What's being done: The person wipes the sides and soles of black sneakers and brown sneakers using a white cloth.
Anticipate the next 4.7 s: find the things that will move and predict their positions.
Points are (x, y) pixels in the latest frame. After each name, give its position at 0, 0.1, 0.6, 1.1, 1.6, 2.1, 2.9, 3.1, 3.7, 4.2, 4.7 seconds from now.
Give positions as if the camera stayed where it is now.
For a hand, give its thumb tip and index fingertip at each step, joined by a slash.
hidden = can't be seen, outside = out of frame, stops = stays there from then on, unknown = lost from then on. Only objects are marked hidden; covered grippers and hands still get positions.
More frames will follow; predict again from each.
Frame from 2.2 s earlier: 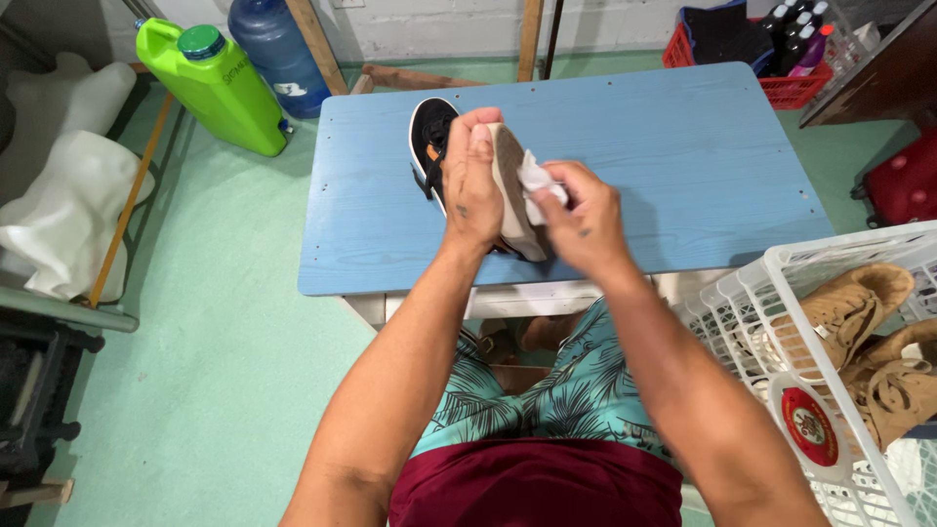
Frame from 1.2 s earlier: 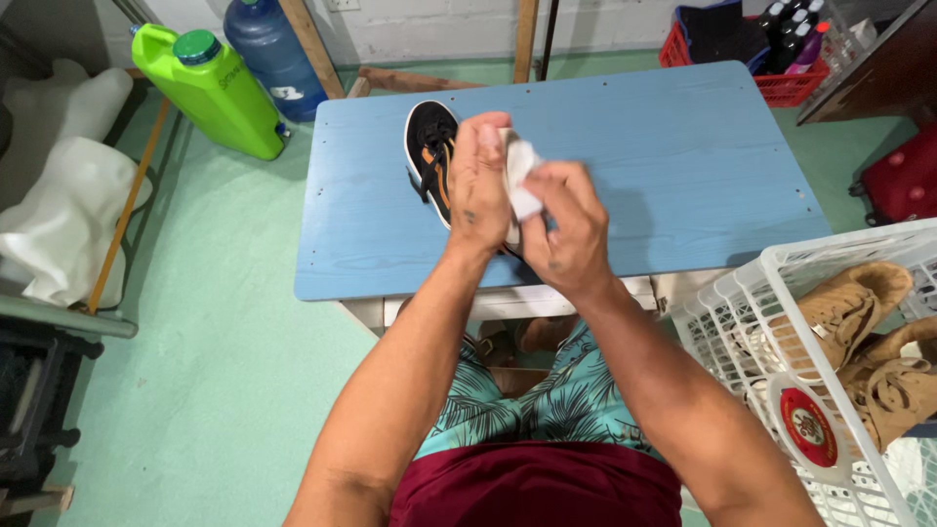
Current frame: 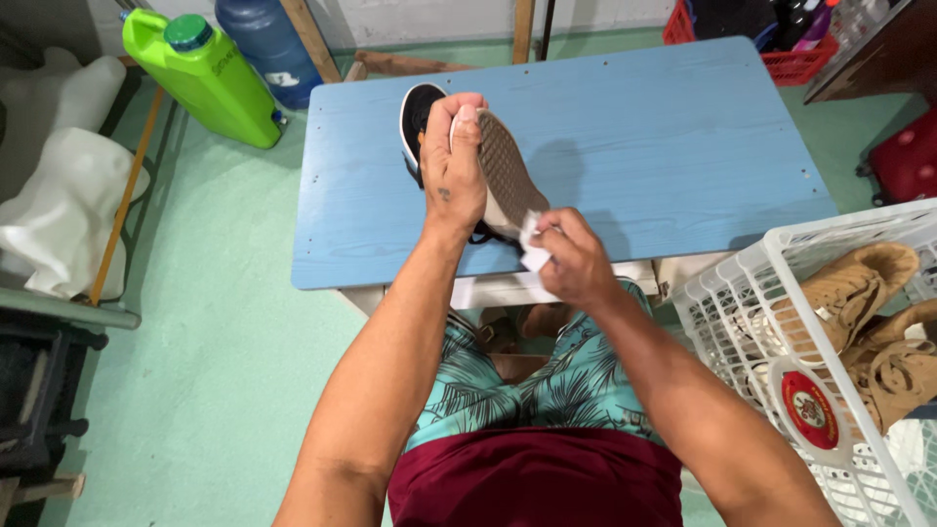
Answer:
black sneaker with orange stripe: (501, 179) (503, 177) (504, 176) (513, 176) (520, 171) (523, 179) (522, 182) (522, 191) (526, 186) (525, 181) (515, 184)
white cloth: (533, 243) (551, 226) (552, 245) (556, 215) (548, 218) (563, 120) (559, 142) (526, 132) (554, 126) (572, 141) (568, 185)
left hand: (469, 109)/(482, 103) (474, 108)/(484, 102) (476, 108)/(486, 102) (485, 105)/(495, 98) (502, 108)/(511, 95) (506, 119)/(517, 103) (487, 118)/(520, 98) (490, 122)/(531, 98) (542, 132)/(533, 100) (529, 117)/(520, 91) (501, 113)/(494, 91)
right hand: (547, 242)/(532, 236) (564, 231)/(550, 222) (564, 250)/(552, 238) (563, 222)/(557, 207) (543, 232)/(556, 233) (555, 139)/(561, 113) (564, 153)/(556, 127) (539, 148)/(530, 134) (557, 137)/(560, 118) (575, 159)/(571, 144) (570, 199)/(573, 181)

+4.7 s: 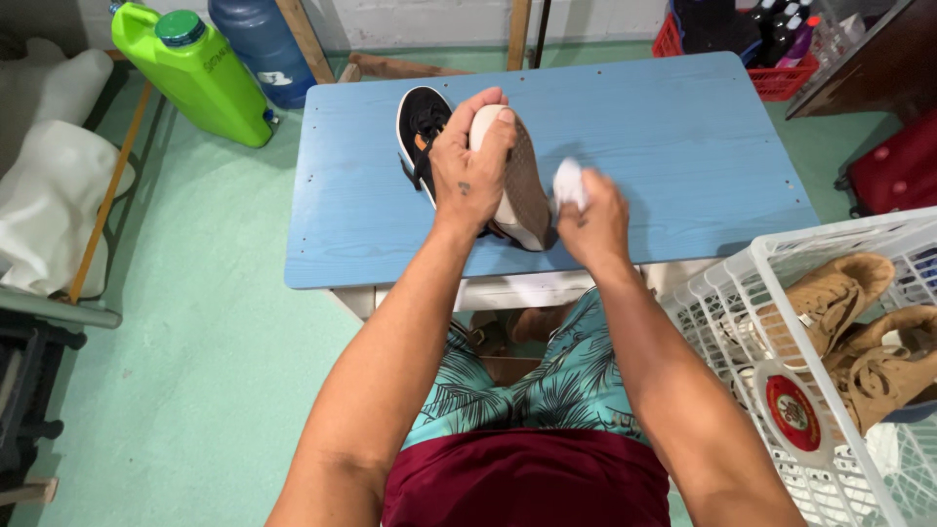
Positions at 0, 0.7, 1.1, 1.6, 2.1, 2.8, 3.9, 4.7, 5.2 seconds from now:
black sneaker with orange stripe: (518, 181) (535, 157) (538, 168) (513, 198) (512, 195) (504, 199) (504, 200) (503, 198) (507, 191)
white cloth: (568, 186) (638, 170) (487, 213) (546, 180) (535, 188) (536, 184) (527, 184) (558, 175) (551, 173)
left hand: (507, 111)/(500, 90) (523, 166)/(511, 121) (492, 237)/(499, 201) (485, 256)/(484, 222) (481, 257)/(480, 225) (474, 257)/(475, 226) (469, 260)/(471, 230) (457, 259)/(460, 227) (468, 246)/(456, 197)
right hand: (569, 200)/(573, 181) (630, 184)/(645, 164) (519, 213)/(491, 202) (566, 195)/(552, 178) (555, 200)/(541, 185) (553, 193)/(540, 178) (543, 202)/(532, 184) (581, 184)/(562, 170) (570, 187)/(556, 170)

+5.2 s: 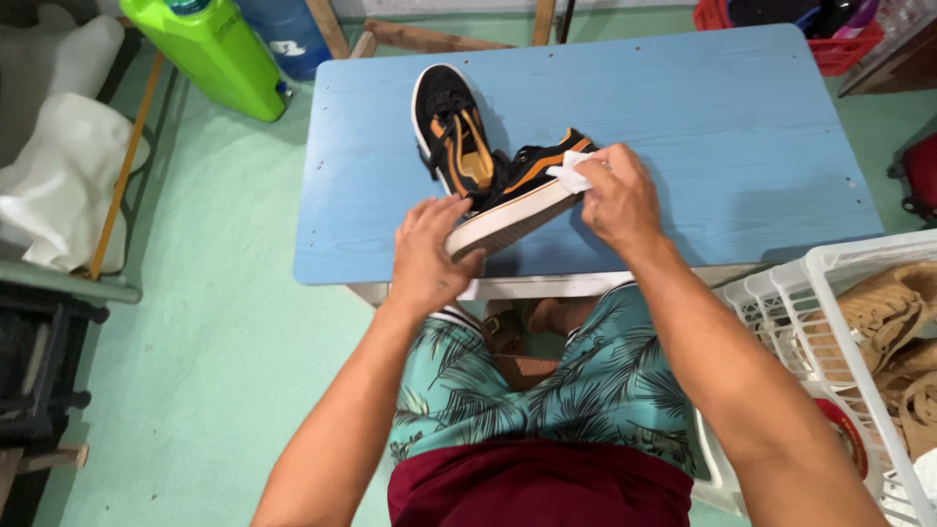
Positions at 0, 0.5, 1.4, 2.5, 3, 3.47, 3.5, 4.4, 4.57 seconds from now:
black sneaker with orange stripe: (524, 193) (520, 199) (580, 136) (576, 121) (566, 121) (568, 130) (567, 130) (578, 128) (575, 127)
white cloth: (572, 171) (608, 155) (584, 113) (638, 102) (624, 99) (599, 101) (599, 103) (636, 103) (599, 115)
left hand: (481, 251)/(469, 199) (549, 202)/(555, 171) (593, 170)/(556, 97) (592, 160)/(545, 74) (587, 165)/(533, 80) (593, 169)/(539, 82) (592, 168)/(538, 81) (576, 186)/(544, 84) (580, 182)/(554, 78)
right hand: (593, 187)/(578, 169) (622, 170)/(617, 155) (620, 125)/(599, 96) (636, 111)/(628, 109) (626, 116)/(620, 87) (638, 95)/(622, 71) (631, 105)/(612, 82) (643, 114)/(628, 89) (604, 147)/(587, 121)

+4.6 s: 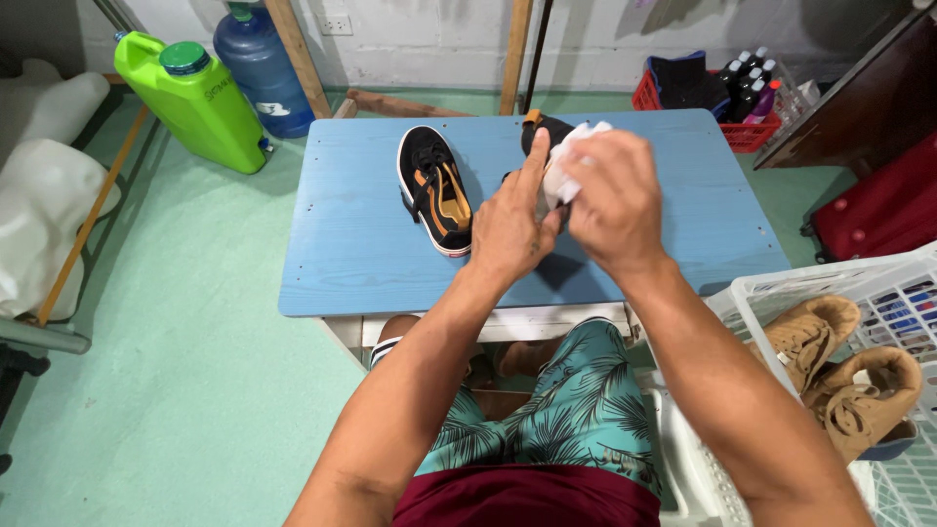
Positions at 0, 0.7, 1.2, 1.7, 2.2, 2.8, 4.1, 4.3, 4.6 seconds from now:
black sneaker with orange stripe: (553, 170) (559, 158) (557, 165) (553, 164) (547, 162) (544, 185) (535, 192) stops
white cloth: (574, 158) (562, 161) (582, 147) (574, 146) (561, 156) (599, 166) (592, 132) (567, 153) (554, 151)
left hand: (558, 216)/(536, 130) (548, 212)/(537, 121) (563, 212)/(540, 125) (564, 209)/(538, 124) (562, 211)/(537, 124) (535, 215)/(520, 124) (549, 202)/(511, 114) (550, 216)/(524, 126) (552, 212)/(525, 122)
right hand: (579, 185)/(565, 162) (563, 201)/(553, 187) (585, 169)/(572, 161) (580, 182)/(565, 172) (573, 182)/(559, 176) (601, 166)/(589, 154) (609, 148)/(592, 122) (593, 141)/(565, 127) (581, 159)/(556, 129)

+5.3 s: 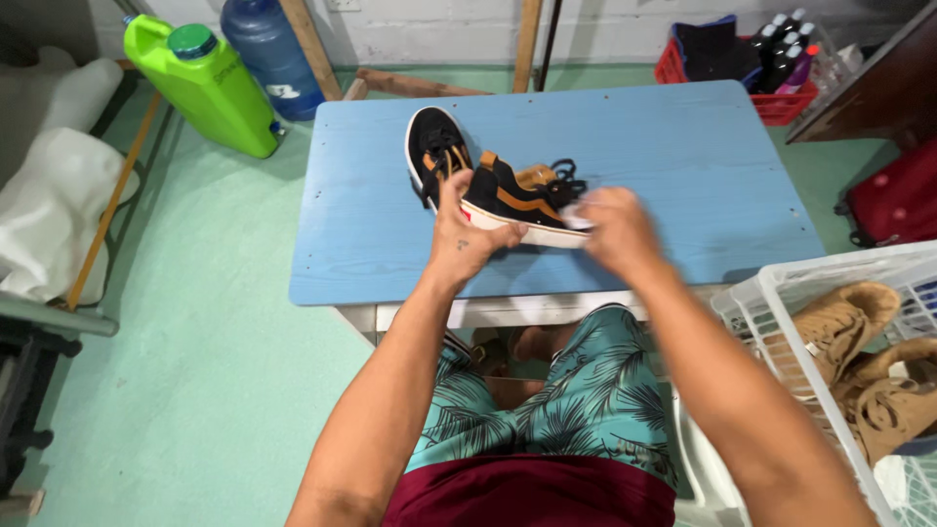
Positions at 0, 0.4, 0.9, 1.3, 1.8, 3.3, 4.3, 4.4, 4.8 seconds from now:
black sneaker with orange stripe: (524, 205) (518, 206) (531, 221) (534, 196) (514, 156) (464, 169) (462, 157) (460, 158) (444, 147)
black sneaker with orange stripe: (439, 158) (439, 158) (439, 158) (439, 158) (439, 158) (398, 151) (391, 158) (390, 162) (369, 181)
white cloth: (577, 217) (528, 233) (570, 219) (583, 179) (552, 173) (480, 198) (466, 195) (460, 181) (433, 168)
left hand: (520, 231)/(476, 179) (511, 243)/(481, 197) (512, 267)/(495, 213) (530, 248)/(503, 208) (553, 225)/(522, 183) (436, 217)/(417, 188) (435, 223)/(404, 188) (435, 227)/(405, 198) (404, 236)/(362, 216)
right hand: (590, 223)/(574, 210) (554, 239)/(520, 223) (590, 217)/(565, 201) (597, 184)/(580, 166) (555, 176)/(544, 167) (488, 195)/(474, 186) (479, 195)/(467, 187) (476, 187)/(464, 175) (442, 186)/(419, 174)

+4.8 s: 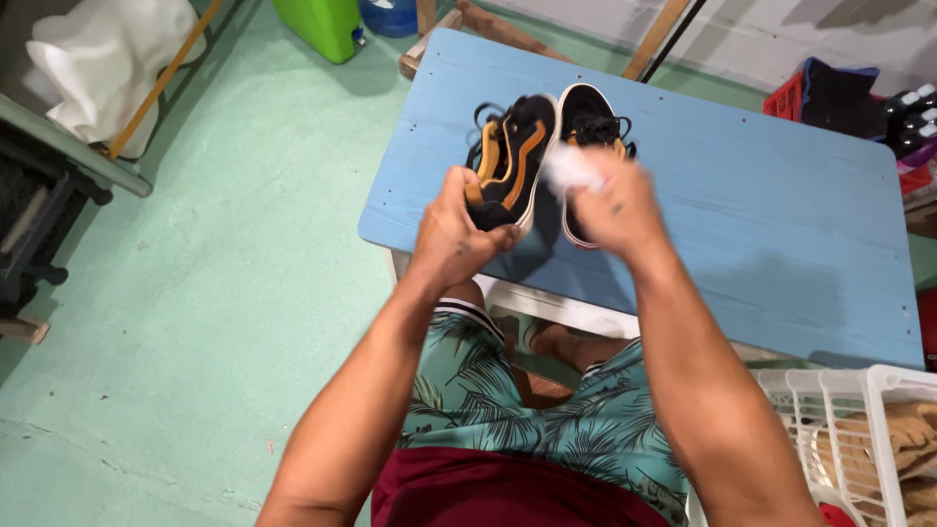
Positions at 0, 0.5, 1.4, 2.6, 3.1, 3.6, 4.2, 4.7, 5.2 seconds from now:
black sneaker with orange stripe: (593, 152) (605, 169) (703, 208) stops
black sneaker with orange stripe: (509, 164) (531, 181) (550, 207) (531, 195) (539, 197) (533, 192) (533, 200) (540, 209) (574, 185)
white cloth: (571, 170) (570, 205) (602, 168) (529, 204) (539, 214) (545, 212) (571, 202) (582, 204) (621, 161)
left hand: (515, 231)/(477, 193) (533, 244)/(505, 199) (513, 241)/(507, 188) (496, 177)/(476, 185) (504, 178)/(484, 186) (493, 181)/(478, 192) (507, 177)/(485, 192) (533, 159)/(516, 169) (574, 206)/(508, 102)
right hand: (573, 192)/(553, 170) (584, 223)/(583, 200) (606, 188)/(597, 168) (550, 225)/(537, 202) (553, 234)/(540, 210) (563, 226)/(543, 198) (580, 213)/(571, 190) (596, 222)/(576, 193) (632, 165)/(617, 144)

